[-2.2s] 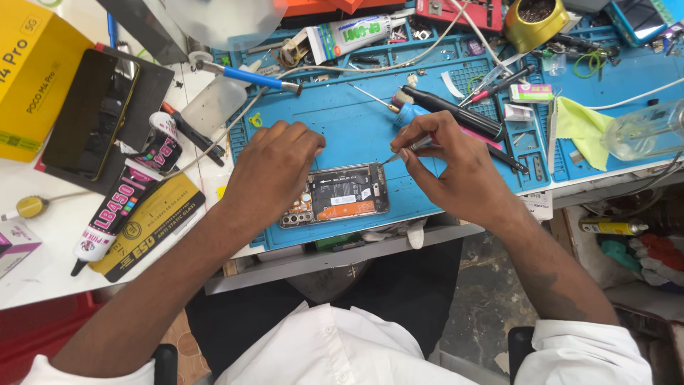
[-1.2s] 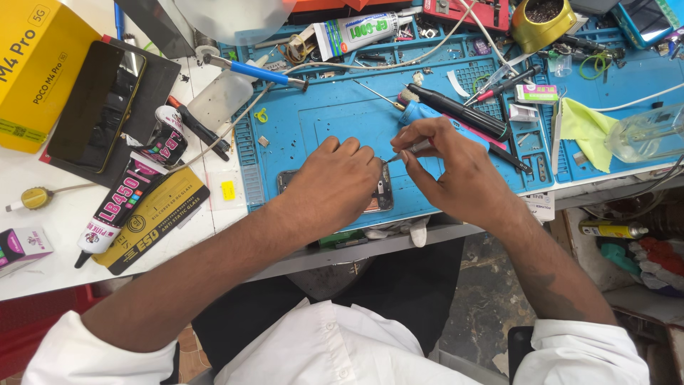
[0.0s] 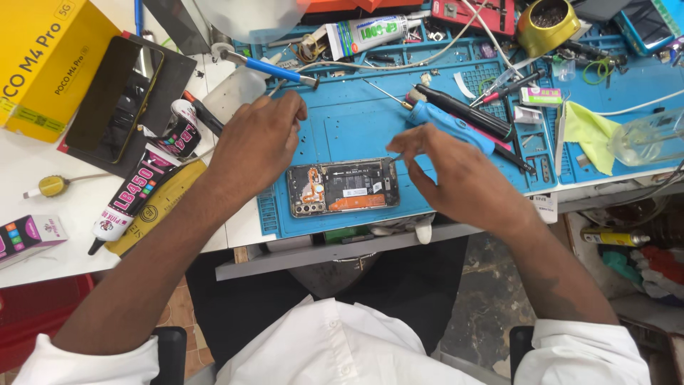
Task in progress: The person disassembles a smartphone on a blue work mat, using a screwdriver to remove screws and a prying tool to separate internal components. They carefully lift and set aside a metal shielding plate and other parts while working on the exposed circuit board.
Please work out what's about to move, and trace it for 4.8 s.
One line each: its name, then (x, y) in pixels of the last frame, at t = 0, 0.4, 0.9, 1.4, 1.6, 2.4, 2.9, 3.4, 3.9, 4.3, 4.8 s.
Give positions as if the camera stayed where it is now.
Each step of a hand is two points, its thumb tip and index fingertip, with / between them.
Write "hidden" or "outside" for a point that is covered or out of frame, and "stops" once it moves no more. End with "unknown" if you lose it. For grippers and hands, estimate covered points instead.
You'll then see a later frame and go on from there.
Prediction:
thin silver precision screwdriver with red cap: (418, 150) (416, 151) (416, 151) (418, 149) (417, 150) (449, 132) (421, 158) (409, 170) (415, 164) stops
left hand: (293, 131)/(295, 119) (300, 134)/(298, 131) (313, 123)/(299, 121) (318, 126)/(313, 107) (346, 142)/(326, 143) (364, 151)/(357, 147) (314, 133)/(334, 112) (356, 184)/(372, 157) (355, 191)/(375, 168) stops
right hand: (402, 163)/(401, 144) (400, 162)/(410, 146) (404, 171)/(407, 149) (402, 154)/(415, 136) (402, 161)/(412, 140) (433, 141)/(452, 114) (405, 171)/(410, 148) (406, 189)/(390, 169) (399, 178)/(408, 165) (401, 169)/(413, 151) (400, 170)/(406, 147)

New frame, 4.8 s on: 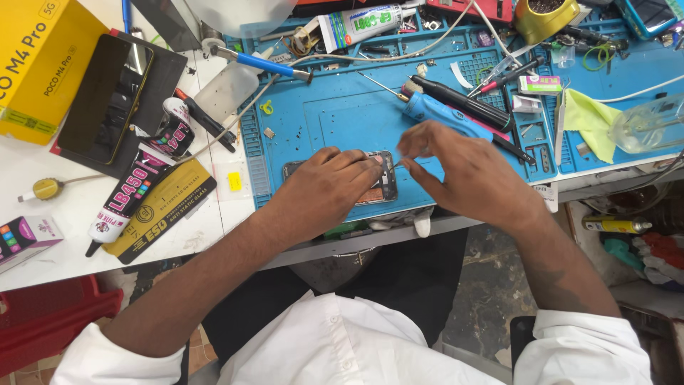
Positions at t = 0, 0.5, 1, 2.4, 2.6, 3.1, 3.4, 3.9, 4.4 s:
thin silver precision screwdriver with red cap: (417, 156) (422, 156) (424, 154) (449, 165) (440, 163) (424, 169) (422, 175) (424, 170) hidden
left hand: (361, 188)/(377, 162) (361, 189)/(381, 163) (357, 187)/(381, 164) (337, 139)/(333, 125) (323, 137)/(320, 125) (323, 124)/(310, 117) (319, 126)/(306, 120) (314, 120)/(306, 107) (321, 124)/(297, 118)
right hand: (404, 167)/(409, 144) (410, 174)/(414, 152) (415, 175)/(412, 152) (436, 172)/(454, 142) (426, 168)/(438, 139) (412, 182)/(412, 161) (407, 180)/(417, 169) (413, 179)/(420, 159) (404, 129)/(408, 105)

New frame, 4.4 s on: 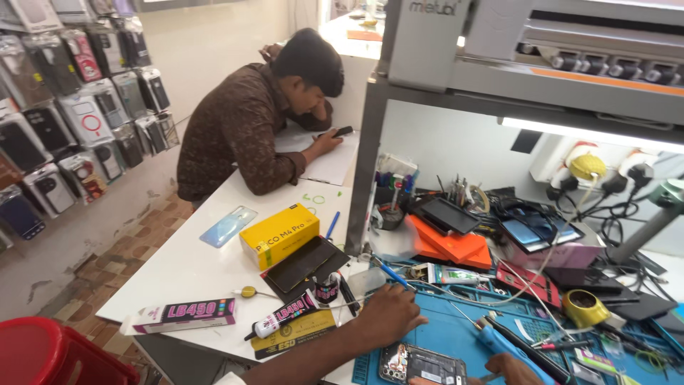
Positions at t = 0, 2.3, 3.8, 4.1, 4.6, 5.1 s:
thin silver precision screwdriver with red cap: hidden (501, 378) (532, 363) (540, 372) (512, 377) (496, 369)
left hand: (426, 323)/(409, 316) outside (457, 382)/(457, 372) outside/(462, 377) (440, 340)/(439, 330) (425, 324)/(423, 316)
right hand: (480, 367)/(485, 348) (486, 375)/(495, 360) (520, 367)/(538, 348) (528, 373)/(543, 354) (499, 374)/(509, 353) (480, 372)/(490, 352)

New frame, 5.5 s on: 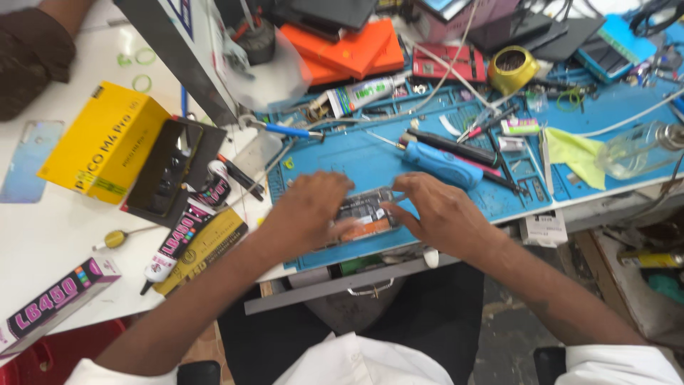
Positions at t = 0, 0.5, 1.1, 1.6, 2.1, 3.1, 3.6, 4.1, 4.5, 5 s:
thin silver precision screwdriver with red cap: (407, 196) (396, 190) (403, 191) (388, 191) (396, 189) (412, 185) (454, 165) (450, 157) (454, 163) (446, 166)
left hand: (359, 227)/(346, 187) (364, 243)/(358, 186) (364, 245)/(360, 187) (367, 244)/(357, 186) (362, 242)/(346, 178) (378, 213)/(376, 201) (383, 221)/(382, 207) (386, 219)/(381, 204) (384, 220)/(380, 201) (380, 210)/(376, 201)
right hand: (391, 206)/(395, 187) (393, 200)/(394, 184) (395, 202)/(396, 183) (393, 203)/(388, 184) (397, 201)/(390, 182) (419, 201)/(407, 180) (437, 175)/(437, 153) stops

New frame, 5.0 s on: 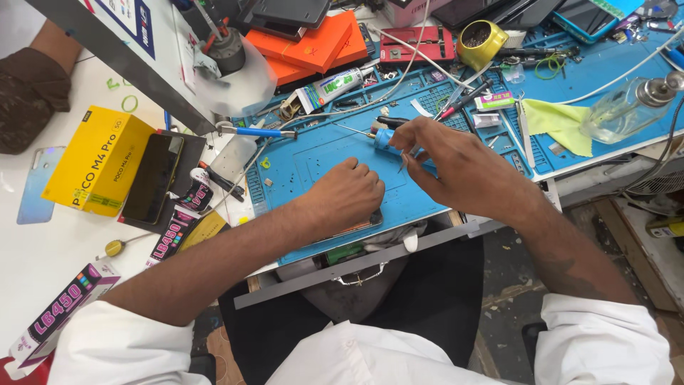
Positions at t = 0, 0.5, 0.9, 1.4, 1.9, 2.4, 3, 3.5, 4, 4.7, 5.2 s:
thin silver precision screwdriver with red cap: (413, 154) (401, 190) (400, 205) (402, 204) (397, 207) (397, 209) (393, 208) (391, 207) (399, 206) (389, 213) (395, 214)
left hand: (366, 203)/(362, 195) (332, 179)/(331, 168) (315, 173)/(314, 166) (315, 175)/(308, 165) (303, 171)/(311, 164) (317, 181)/(327, 172) (373, 238)/(374, 202) (369, 217)/(372, 199) (363, 189)/(361, 181) (351, 211)/(366, 192) (354, 228)/(372, 197)
right hand: (403, 162)/(403, 141) (396, 195)/(390, 176) (393, 217)/(386, 198) (398, 213)/(394, 196) (396, 218)/(394, 205) (396, 222)/(391, 207) (387, 220)/(391, 200) stops

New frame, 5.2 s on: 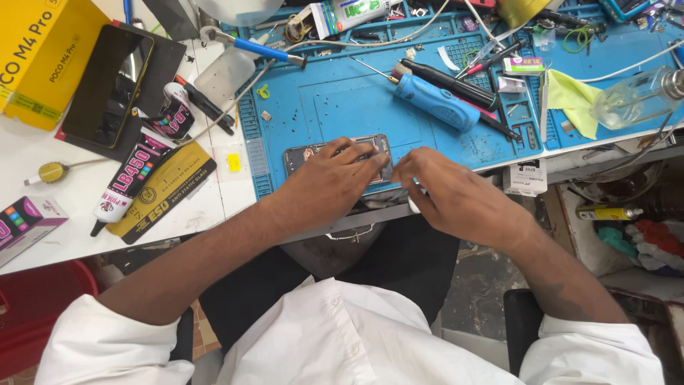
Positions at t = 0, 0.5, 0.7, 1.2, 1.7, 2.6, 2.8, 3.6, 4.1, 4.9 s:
thin silver precision screwdriver with red cap: (413, 180) (412, 175) (419, 167) (432, 156) (429, 157) (416, 170) (413, 170) (423, 166) (464, 134) (489, 117)
left hand: (355, 188)/(382, 156) (357, 188)/(382, 158) (358, 191)/(382, 158) (385, 194)/(382, 177) (361, 186)/(381, 168) (361, 187)/(380, 166) (360, 187)/(380, 165) (370, 187)/(382, 167) (385, 176)/(386, 169) (373, 130)/(363, 115)
right hand: (403, 184)/(410, 167) (409, 186)/(412, 172) (412, 174)/(416, 157) (427, 158)/(444, 137) (419, 159)/(434, 131) (404, 186)/(415, 166) (404, 183)/(414, 161) (413, 179)/(419, 151) (456, 141)/(484, 112) (472, 122)/(514, 100)

